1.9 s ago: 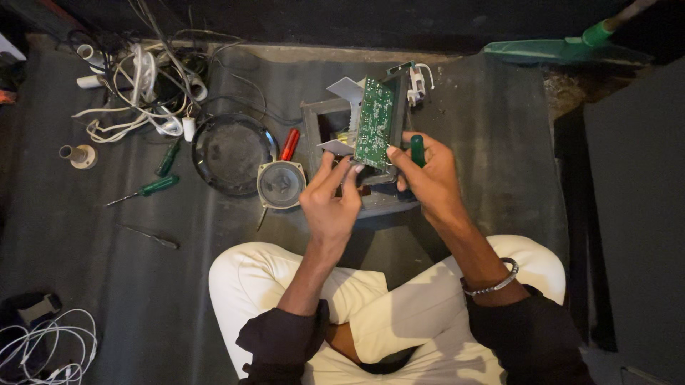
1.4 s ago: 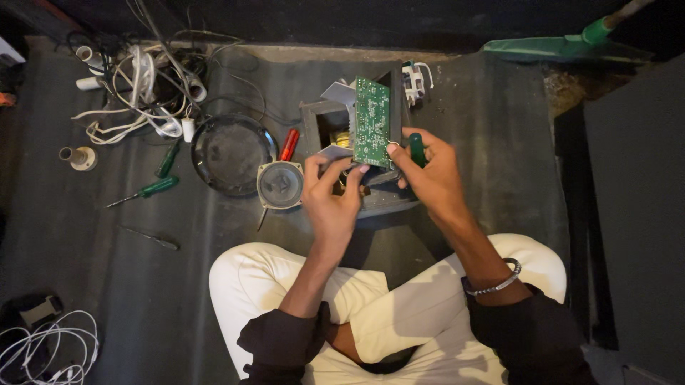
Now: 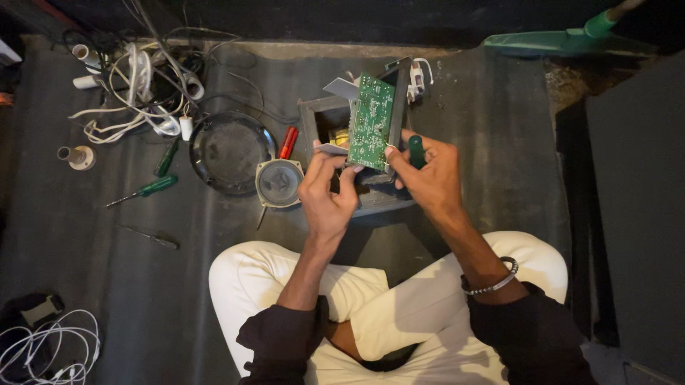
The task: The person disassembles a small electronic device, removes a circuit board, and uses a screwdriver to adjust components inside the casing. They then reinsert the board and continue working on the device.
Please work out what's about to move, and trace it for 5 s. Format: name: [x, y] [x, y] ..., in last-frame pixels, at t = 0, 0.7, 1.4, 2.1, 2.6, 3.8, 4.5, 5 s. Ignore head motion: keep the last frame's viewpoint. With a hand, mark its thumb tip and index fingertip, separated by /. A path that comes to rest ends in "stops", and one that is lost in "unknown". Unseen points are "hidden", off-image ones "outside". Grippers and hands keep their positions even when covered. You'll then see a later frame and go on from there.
green circuit board with black back panel: [372, 121] [372, 121] [390, 109] [393, 108] [364, 125] [363, 147] [363, 144] [336, 131]
green-handled screwdriver: [416, 154] [417, 153] [448, 134] [451, 133] [428, 151] [428, 145] [430, 153] [402, 165]
left hand: [352, 166]/[349, 160] [349, 166]/[347, 159] [342, 158]/[335, 133] [352, 163]/[332, 126] [321, 150]/[324, 126] [334, 157]/[321, 138] [325, 150]/[332, 145] [327, 152]/[311, 135]
right hand: [388, 152]/[393, 133] [388, 151]/[392, 135] [422, 128]/[419, 127] [427, 125]/[422, 122] [400, 137]/[400, 123] [400, 147]/[397, 137] [397, 155]/[401, 121] [372, 179]/[369, 132]

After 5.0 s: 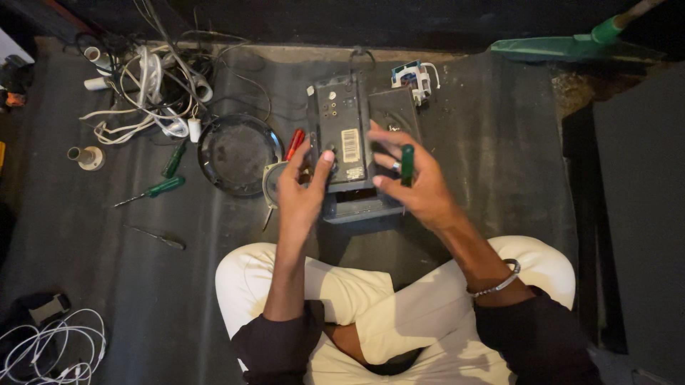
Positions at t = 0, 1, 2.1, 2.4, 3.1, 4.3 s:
green circuit board with black back panel: [341, 134] [325, 137] stops
green-handled screwdriver: [407, 169] [426, 162] [361, 116] [362, 117] [359, 118] [359, 109]
left hand: [332, 155]/[317, 137] [345, 163]/[319, 134] stops
right hand: [376, 182]/[374, 136] [457, 124]/[428, 125] [341, 118]/[342, 106] [341, 122]/[341, 107] [350, 123]/[344, 111] [356, 114]/[348, 101]

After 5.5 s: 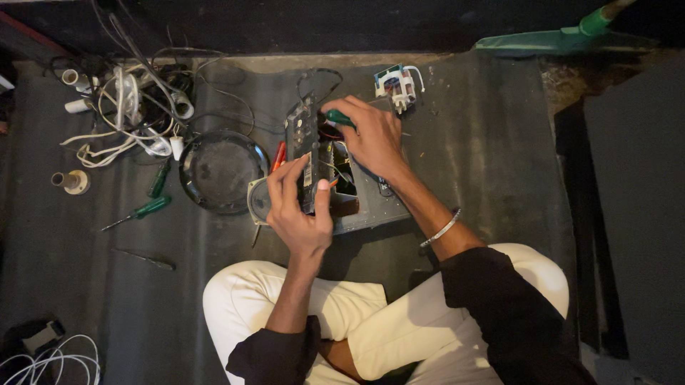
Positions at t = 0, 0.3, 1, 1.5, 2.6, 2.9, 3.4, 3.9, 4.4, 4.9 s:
green-handled screwdriver: [342, 119] [346, 121] [349, 145] [346, 149] [340, 184] [341, 191] hidden hidden hidden hidden
left hand: [322, 181]/[304, 157] [321, 179]/[304, 156] [319, 179]/[288, 156] [313, 195]/[303, 166] [252, 194]/[300, 175] [251, 189]/[301, 174] [264, 176]/[300, 173] stops
right hand: [340, 124]/[325, 108] [342, 126]/[327, 104] [329, 166]/[330, 151] [329, 168]/[331, 153] [333, 203]/[325, 184] [333, 210]/[336, 189] [339, 205]/[331, 190] [341, 204]/[330, 190] [344, 201]/[332, 191] [336, 214]/[332, 195]

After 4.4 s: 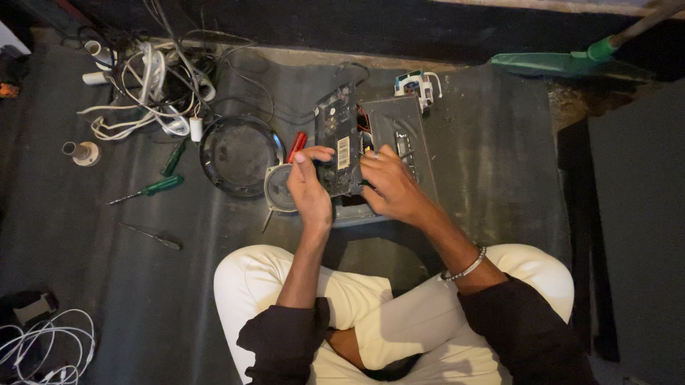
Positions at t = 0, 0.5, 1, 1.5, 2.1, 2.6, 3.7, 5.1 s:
green-handled screwdriver: hidden hidden hidden hidden [367, 185] [385, 175] [387, 180] [402, 183]
left hand: [297, 156]/[326, 162] [294, 156]/[324, 161] [293, 155]/[324, 161] [302, 156]/[326, 161] [296, 156]/[323, 162] [321, 155]/[330, 157] [369, 184]/[346, 157] [363, 185]/[334, 177]
right hand: [366, 189]/[356, 178] [358, 201]/[356, 183] [366, 189]/[353, 172] [361, 188]/[354, 174] [360, 198]/[359, 178] [380, 165]/[371, 155] [366, 165]/[367, 150] [375, 195]/[376, 159]

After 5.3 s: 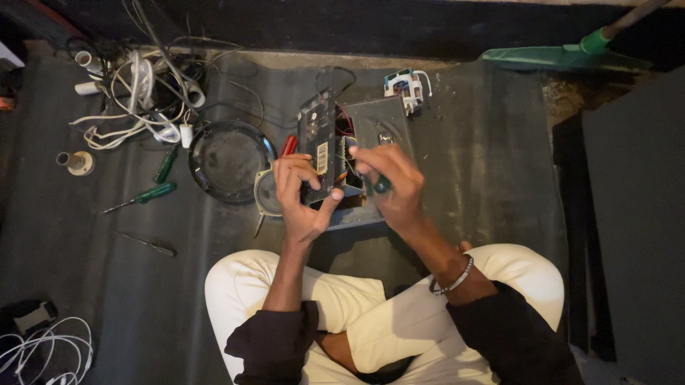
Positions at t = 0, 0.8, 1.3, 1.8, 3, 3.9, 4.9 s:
green-handled screwdriver: [378, 182] [348, 152] [349, 153] [349, 154] [349, 155] [348, 155] [355, 152]
right hand: [357, 166]/[354, 151] [336, 156]/[337, 146] [340, 150]/[334, 141] [331, 157]/[339, 151] [332, 155]/[341, 150] [342, 158]/[347, 146] [358, 146]/[349, 125]

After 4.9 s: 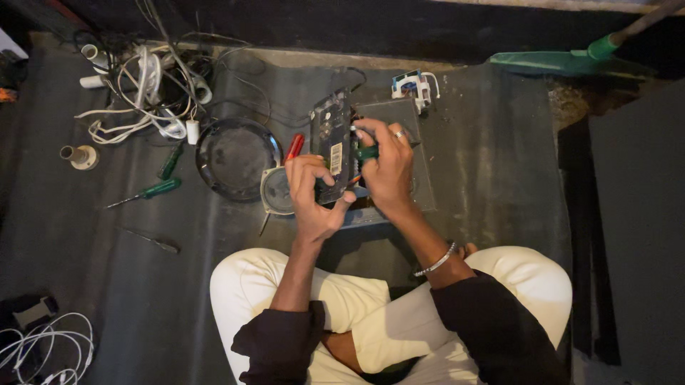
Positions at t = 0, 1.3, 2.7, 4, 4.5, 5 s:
right hand: [370, 145]/[362, 124] [354, 135]/[358, 126] [365, 140]/[356, 128] [357, 150]/[354, 136] [349, 152]/[346, 137] [347, 157]/[346, 147]

